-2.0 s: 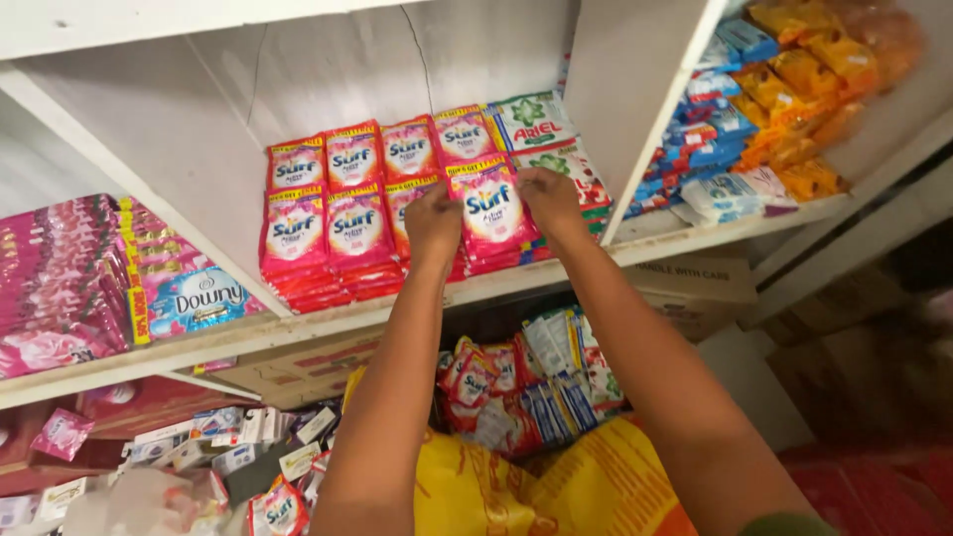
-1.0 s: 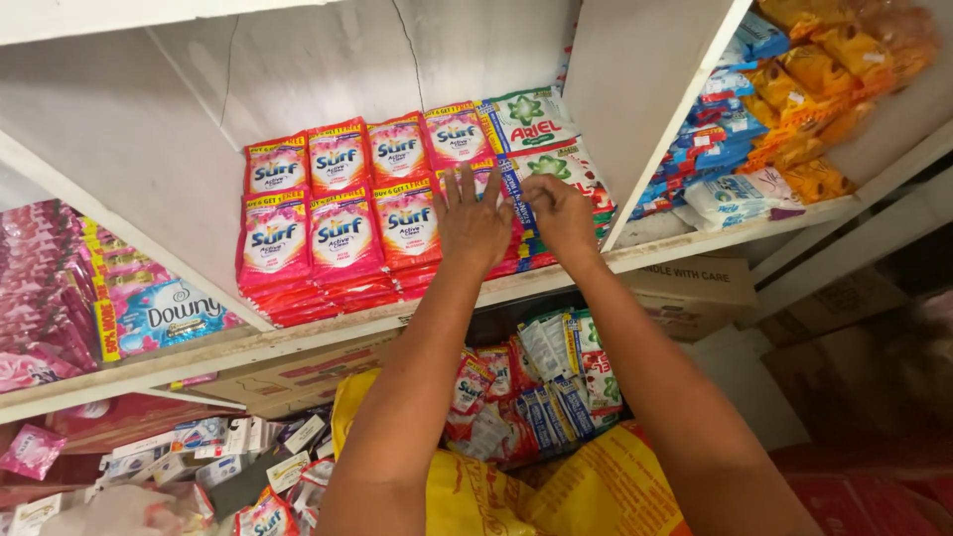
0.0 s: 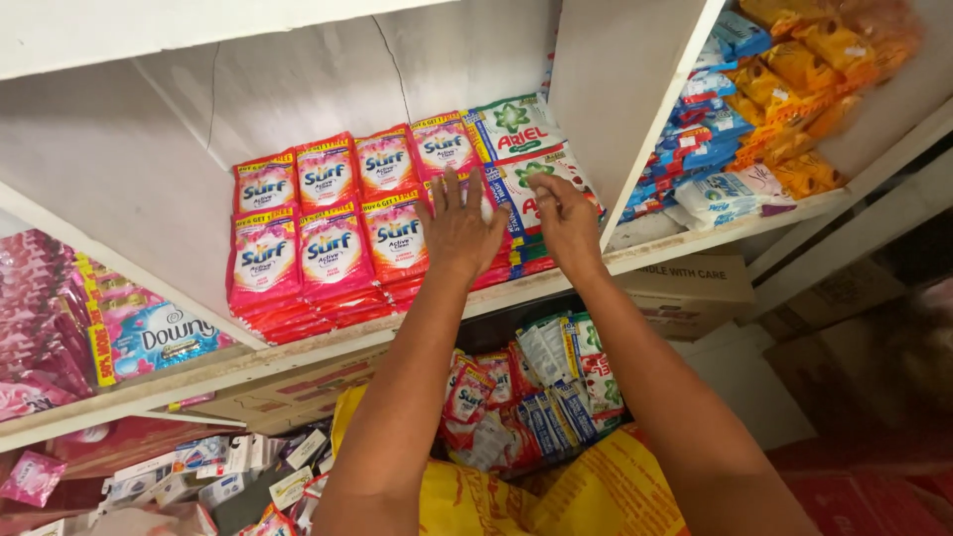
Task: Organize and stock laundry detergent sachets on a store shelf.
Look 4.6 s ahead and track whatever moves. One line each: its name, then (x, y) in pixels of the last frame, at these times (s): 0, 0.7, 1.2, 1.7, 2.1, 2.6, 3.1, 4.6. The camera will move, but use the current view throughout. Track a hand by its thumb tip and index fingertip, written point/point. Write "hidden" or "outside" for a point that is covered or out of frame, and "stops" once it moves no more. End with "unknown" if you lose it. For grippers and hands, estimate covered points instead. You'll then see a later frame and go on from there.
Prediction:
left hand: (506, 206)/(475, 168) (528, 252)/(498, 201) (425, 386)/(434, 369) (374, 408)/(394, 382) (391, 400)/(411, 381) (448, 384)/(456, 385) (463, 448)/(458, 447) (533, 476)/(524, 439)
right hand: (542, 193)/(534, 181) (548, 250)/(540, 235) (456, 231)/(447, 195) (451, 239)/(448, 209) (453, 243)/(446, 212) (501, 391)/(498, 383) (501, 455)/(496, 453) (579, 392)/(576, 391)

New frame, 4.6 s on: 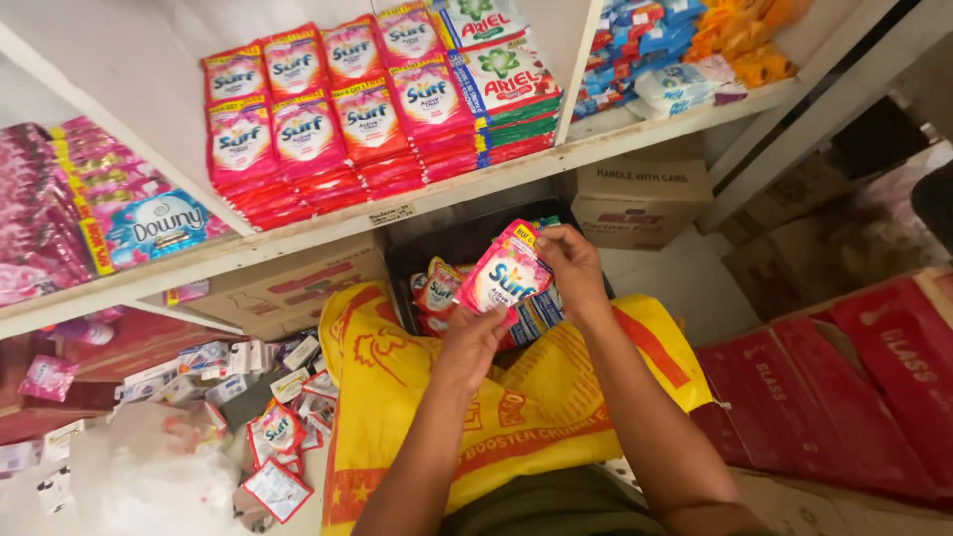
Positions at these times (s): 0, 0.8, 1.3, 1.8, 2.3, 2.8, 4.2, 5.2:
pink Surf detergent sachet: (506, 275) (487, 267) (497, 267) (505, 303) (491, 285) (486, 269) (501, 330) (503, 341)
left hand: (502, 308)/(495, 283) (475, 292)/(478, 283) (484, 312)/(474, 271) (495, 287)/(506, 285) (465, 263)/(478, 257) (479, 277)/(478, 258) (500, 357)/(487, 322) (493, 336)/(488, 320)
right hand: (540, 242)/(537, 241) (528, 240)/(529, 244) (545, 221)/(544, 225) (517, 231)/(514, 236) (506, 260)/(505, 261) (512, 273)/(500, 267) (529, 346)/(516, 324) (526, 342)/(514, 330)

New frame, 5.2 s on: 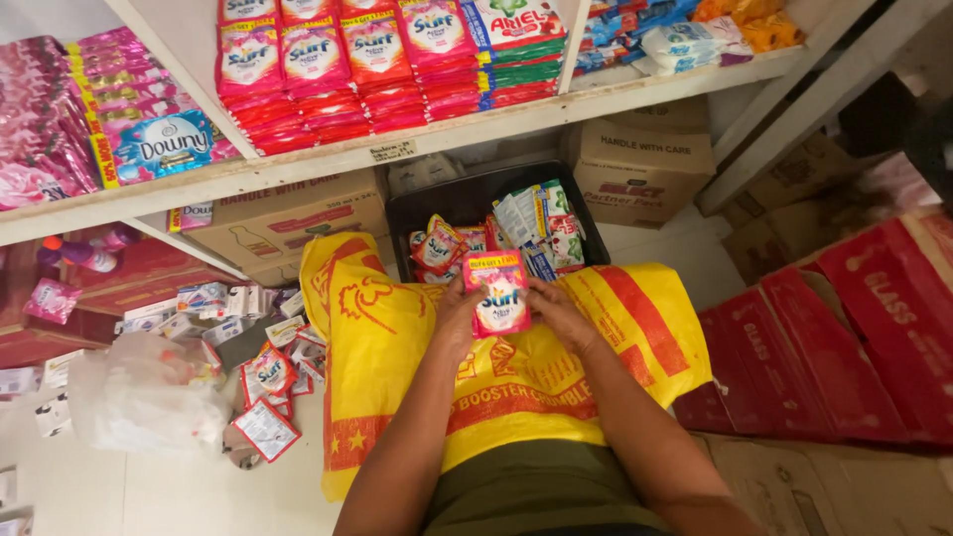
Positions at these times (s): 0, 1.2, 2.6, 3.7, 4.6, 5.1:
pink Surf detergent sachet: (497, 293) (506, 287) (444, 158) outside outside outside
left hand: (487, 287)/(484, 271) (502, 307)/(501, 292) (438, 168)/(437, 158) (339, 5)/outside outside outside
right hand: (520, 295)/(509, 283) (516, 265)/(514, 253) (484, 187)/(475, 183) outside (419, 20)/outside (436, 36)/(432, 9)

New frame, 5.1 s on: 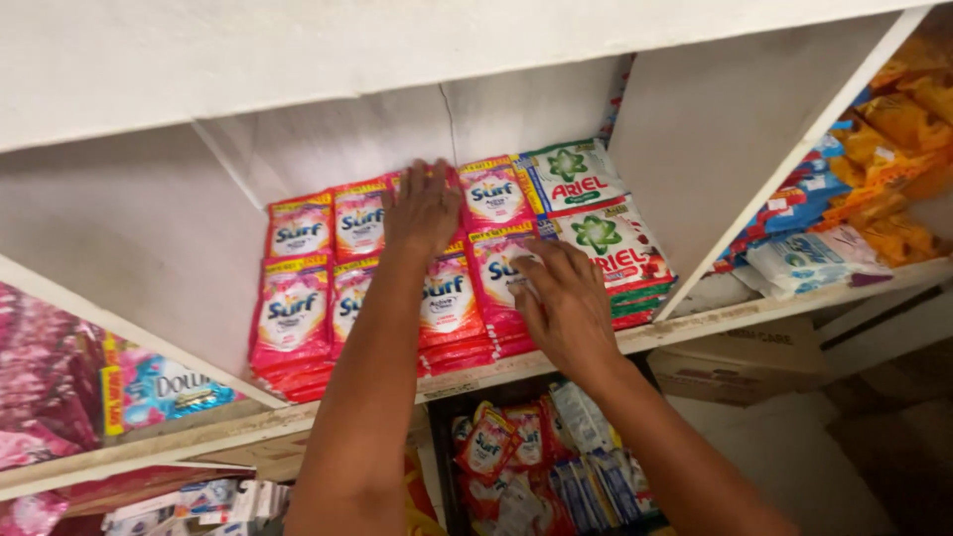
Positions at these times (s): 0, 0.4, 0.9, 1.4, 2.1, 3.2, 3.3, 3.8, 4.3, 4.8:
orange-red Surf detergent sachet: (487, 442) (487, 442) (487, 442) (487, 442) (465, 411) (527, 521) (525, 524) outside outside outside
left hand: (450, 190)/(439, 159) (453, 182)/(433, 154) (527, 453)/(533, 444) (435, 474)/(435, 463) (440, 476)/(441, 467) (488, 470)/(496, 457) (489, 475)/(496, 461) (501, 504)/(506, 486) outside (527, 488)/(538, 490)
right hand: (520, 291)/(516, 263) (558, 368)/(554, 344) (546, 494)/(538, 491) (521, 478)/(526, 481) (456, 431)/(459, 426) (564, 445)/(556, 445) (571, 445)/(561, 442) (589, 443)/(580, 444) (546, 514)/(539, 499) (564, 515)/(553, 484)

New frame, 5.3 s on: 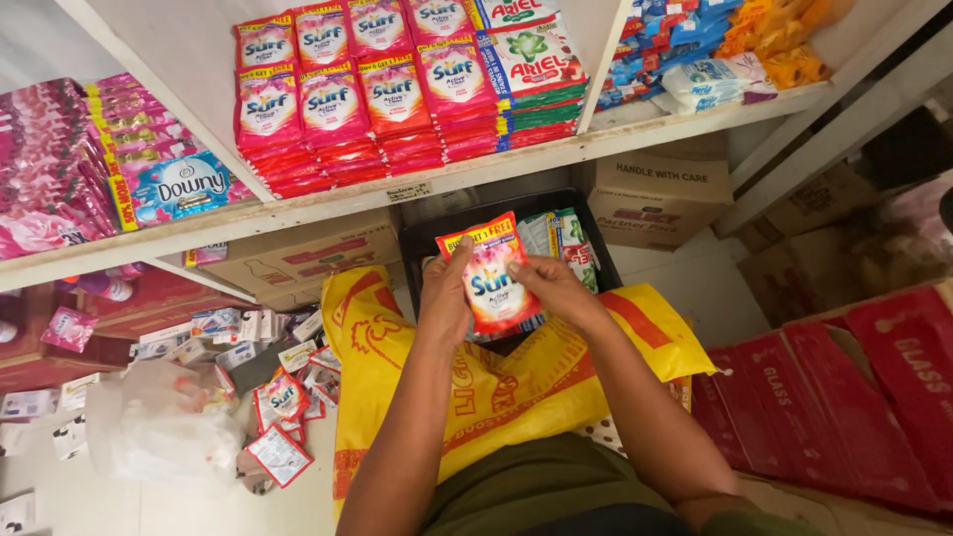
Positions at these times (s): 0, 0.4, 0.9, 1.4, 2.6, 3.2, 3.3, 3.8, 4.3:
orange-red Surf detergent sachet: (490, 277) (495, 289) (514, 268) (486, 260) (478, 283) (485, 280) (483, 267) (401, 91) (395, 88)
left hand: (466, 241)/(481, 243) (481, 252)/(484, 247) (515, 293)/(515, 276) (466, 263)/(451, 249) (467, 289)/(467, 282) (482, 298)/(473, 273) (480, 288)/(471, 259) (373, 96)/(369, 82) (365, 89)/(344, 58)
right hand: (511, 272)/(498, 277) (515, 251)/(510, 251) (536, 228)/(533, 227) (521, 236)/(513, 237) (501, 276)/(496, 273) (505, 277)/(499, 271) (506, 258)/(500, 258) (435, 79)/(432, 84) (417, 66)/(418, 66)

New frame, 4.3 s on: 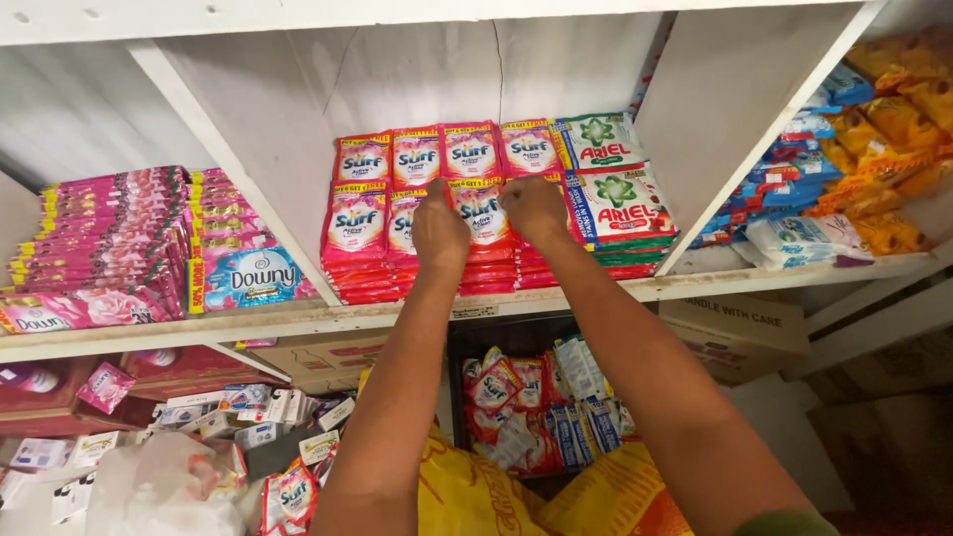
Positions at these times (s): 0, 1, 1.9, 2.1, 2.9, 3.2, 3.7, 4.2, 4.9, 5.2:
left hand: (451, 211)/(438, 183) (508, 216)/(498, 186) (512, 237)/(498, 203) (512, 236)/(498, 200) (469, 230)/(431, 201) (469, 233)/(431, 204) (443, 167)/(420, 147) (443, 156)/(417, 141) (386, 165)/(361, 145) (386, 162)/(360, 143)
right hand: (501, 196)/(501, 195) (519, 216)/(520, 188) (519, 216)/(517, 187) (518, 216)/(518, 187) (517, 218)/(516, 191) stops

